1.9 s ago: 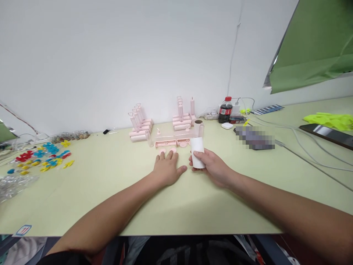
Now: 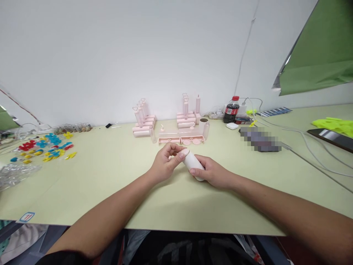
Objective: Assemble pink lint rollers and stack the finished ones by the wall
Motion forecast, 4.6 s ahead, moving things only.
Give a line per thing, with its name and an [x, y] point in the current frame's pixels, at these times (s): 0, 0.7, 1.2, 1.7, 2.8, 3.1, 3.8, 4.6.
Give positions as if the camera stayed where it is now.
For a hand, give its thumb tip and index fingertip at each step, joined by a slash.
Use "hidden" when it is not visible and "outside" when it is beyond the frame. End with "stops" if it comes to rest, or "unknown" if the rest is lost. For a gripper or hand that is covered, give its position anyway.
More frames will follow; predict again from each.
white adhesive paper roll: [194, 164] [195, 166] [197, 165] [199, 160] [191, 149] [191, 150] [195, 147] [193, 154]
round pink end cap: [185, 152] [186, 153] [191, 149] [198, 143] [206, 150] [207, 151] [209, 148] hidden
round pink end cap: [164, 148] [164, 148] [164, 148] [167, 155] [175, 147] [176, 149] [180, 147] [181, 158]
pink roller housing: [169, 140] [169, 140] [169, 140] [169, 140] [169, 140] [169, 140] [169, 140] [171, 148]
left hand: [184, 154]/[182, 152] [181, 160]/[185, 150] [171, 160]/[172, 147] [170, 160]/[169, 158] [178, 151]/[172, 147] [179, 153]/[173, 149] [176, 152]/[176, 143] [165, 146]/[160, 152]
right hand: [188, 170]/[191, 169] [189, 169]/[191, 168] [191, 163]/[195, 168] [195, 154]/[194, 148] [202, 146]/[199, 148] [202, 147]/[199, 148] [205, 144]/[205, 145] [202, 146]/[204, 148]

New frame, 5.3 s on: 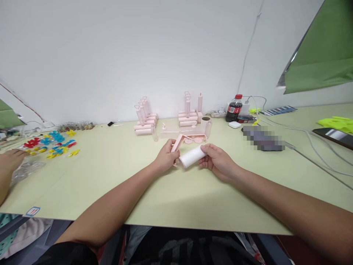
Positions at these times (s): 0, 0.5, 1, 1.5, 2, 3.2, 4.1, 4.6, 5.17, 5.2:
pink roller housing: [178, 144] [182, 145] [184, 146] [197, 156] [188, 158] [188, 159] [183, 154] stops
left hand: [179, 156]/[179, 147] [185, 152]/[182, 153] [185, 149]/[185, 151] [196, 163]/[192, 152] [196, 164]/[191, 160] [194, 162]/[189, 159] [193, 159]/[187, 150] stops
right hand: [200, 147]/[204, 150] [198, 148]/[205, 151] [204, 145]/[203, 147] [203, 156]/[190, 160] [192, 162]/[193, 157] [192, 161]/[200, 161] [192, 166]/[199, 163] stops

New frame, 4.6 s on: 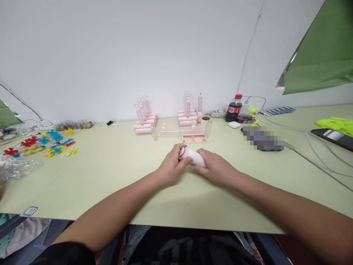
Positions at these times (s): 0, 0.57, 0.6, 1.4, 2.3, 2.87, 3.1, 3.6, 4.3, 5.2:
white adhesive paper roll: [195, 158] [195, 157] [195, 157] [208, 148] [208, 151] [203, 155] [201, 156] [202, 156] [211, 141] [247, 149]
pink roller housing: [183, 153] [183, 153] [183, 153] [199, 150] [199, 154] [195, 159] [194, 159] [194, 160] [204, 153] [232, 152]
clear pink handle tube: [155, 133] [155, 133] [155, 133] [174, 140] [187, 156] [184, 159] [183, 160] [183, 161] [195, 163] [211, 150]
pink heart-loop handle cap: [164, 125] [164, 125] [164, 125] [164, 125] [164, 125] [164, 125] [164, 125] [164, 125] [164, 125] [181, 144]
left hand: [192, 157]/[187, 149] [191, 157]/[188, 148] [191, 157]/[188, 148] [178, 143]/[177, 135] [187, 160]/[187, 158] [187, 162]/[187, 162] [187, 163]/[186, 164] [188, 164]/[187, 164] [195, 153]/[188, 154] [181, 137]/[177, 143]
right hand: [191, 166]/[199, 163] [190, 166]/[198, 163] [190, 166]/[198, 163] [200, 151]/[197, 146] [201, 155]/[198, 149] [195, 159]/[194, 151] [194, 160]/[193, 151] [193, 161]/[193, 154] [195, 173]/[194, 176] [204, 149]/[201, 147]

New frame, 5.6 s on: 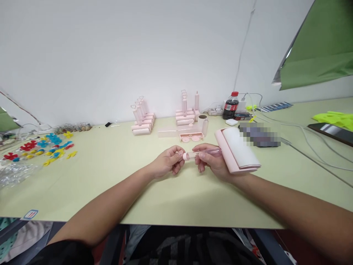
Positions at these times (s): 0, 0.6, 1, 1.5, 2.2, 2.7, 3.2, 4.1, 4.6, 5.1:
white adhesive paper roll: [240, 147] [245, 146] [242, 145] [256, 151] [258, 158] [258, 158] [247, 138] [177, 149] [177, 150] [180, 151]
pink roller housing: [227, 152] [234, 153] [231, 153] [240, 158] [240, 161] [239, 161] [233, 147] [183, 155] stops
clear pink handle tube: [204, 153] [208, 158] [207, 157] [210, 160] [211, 162] [210, 162] [209, 155] [195, 170] stops
pink heart-loop handle cap: [185, 156] [190, 164] [190, 163] [189, 167] [189, 167] [189, 166] [192, 166] [210, 185] [211, 186] [212, 189]
clear roller cover: [168, 133] [168, 133] [168, 133] [168, 133] [168, 133] [168, 133] [172, 132] [168, 138] [171, 142] [178, 149]
left hand: [187, 152]/[184, 157] [191, 158]/[188, 173] [193, 163]/[188, 172] [191, 156]/[187, 175] [190, 162]/[187, 175] [189, 159]/[192, 175] [171, 135]/[172, 129] [166, 140]/[166, 135] [169, 146]/[170, 138] [178, 152]/[179, 147]
right hand: [197, 154]/[192, 153] [196, 161]/[190, 160] [195, 157]/[190, 160] [198, 166]/[190, 162] [196, 168]/[190, 165] [196, 168]/[190, 164] [197, 156]/[201, 161] [191, 167]/[191, 168] stops

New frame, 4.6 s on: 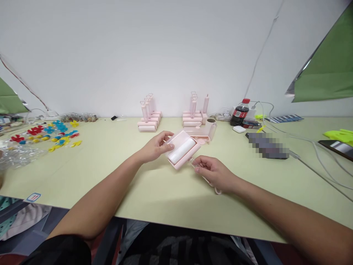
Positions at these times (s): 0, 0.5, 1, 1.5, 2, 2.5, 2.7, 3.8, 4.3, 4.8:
white adhesive paper roll: [182, 150] [185, 151] [179, 149] [173, 113] [168, 114] [167, 116] [167, 116] [170, 115] stops
pink roller housing: [188, 156] [188, 157] [188, 148] [175, 111] [171, 110] stops
clear pink handle tube: [201, 172] [201, 173] [204, 176] [169, 99] [168, 100] [167, 102] [169, 104] stops
pink heart-loop handle cap: [217, 190] [219, 193] [219, 189] [166, 85] [168, 91] [167, 95] stops
clear roller cover: [178, 142] [184, 149] [176, 149] [173, 116] [168, 115] [167, 117] [167, 117] [170, 116] stops
white adhesive paper roll: [210, 127] [210, 127] [210, 127] [210, 127] [210, 127] [210, 127] [210, 127] [225, 140] [227, 140] [214, 148]
left hand: [175, 145]/[176, 137] [183, 152]/[184, 147] [198, 171]/[198, 167] [172, 106]/[168, 103] [169, 104]/[167, 101] [169, 105]/[164, 100] [182, 106]/[182, 103] [210, 141]/[209, 146] [213, 157]/[204, 152] [199, 169]/[202, 159]
right hand: [194, 169]/[194, 170] [192, 169]/[195, 171] [196, 165]/[200, 176] [199, 165]/[188, 165] [195, 175]/[186, 173] [192, 177]/[186, 178] [191, 179]/[188, 181] [223, 139]/[221, 131] [221, 136]/[221, 135] [206, 148]/[208, 146]

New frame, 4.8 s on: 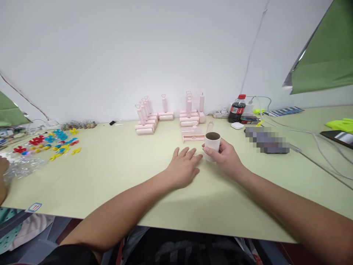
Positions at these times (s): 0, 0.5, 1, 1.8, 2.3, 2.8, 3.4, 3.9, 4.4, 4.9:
white adhesive paper roll: [212, 147] [208, 151] [200, 160] [201, 160] [201, 161] [205, 157] [203, 153] [201, 153] [201, 150] [202, 147]
round pink end cap: [194, 145] [190, 148] [184, 152] [193, 151] [193, 150] [201, 143] [214, 142] [212, 144] [213, 145] hidden
round pink end cap: hidden hidden hidden hidden hidden [180, 160] [179, 160] [181, 161] [182, 149] [186, 145]
left hand: [198, 169]/[201, 159] [193, 159]/[197, 154] [187, 142]/[185, 149] [192, 151]/[192, 149] [183, 147]/[189, 138] [185, 163]/[183, 155] [180, 164]/[179, 159] [182, 166]/[178, 165] [185, 152]/[183, 149] [188, 148]/[183, 149]
right hand: [203, 147]/[205, 145] [201, 150]/[203, 149] [194, 166]/[193, 161] [193, 165]/[194, 161] [193, 163]/[196, 161] [200, 155]/[198, 139] [206, 143]/[209, 139] [204, 145]/[204, 143] [206, 143]/[205, 143] [209, 142]/[207, 143]

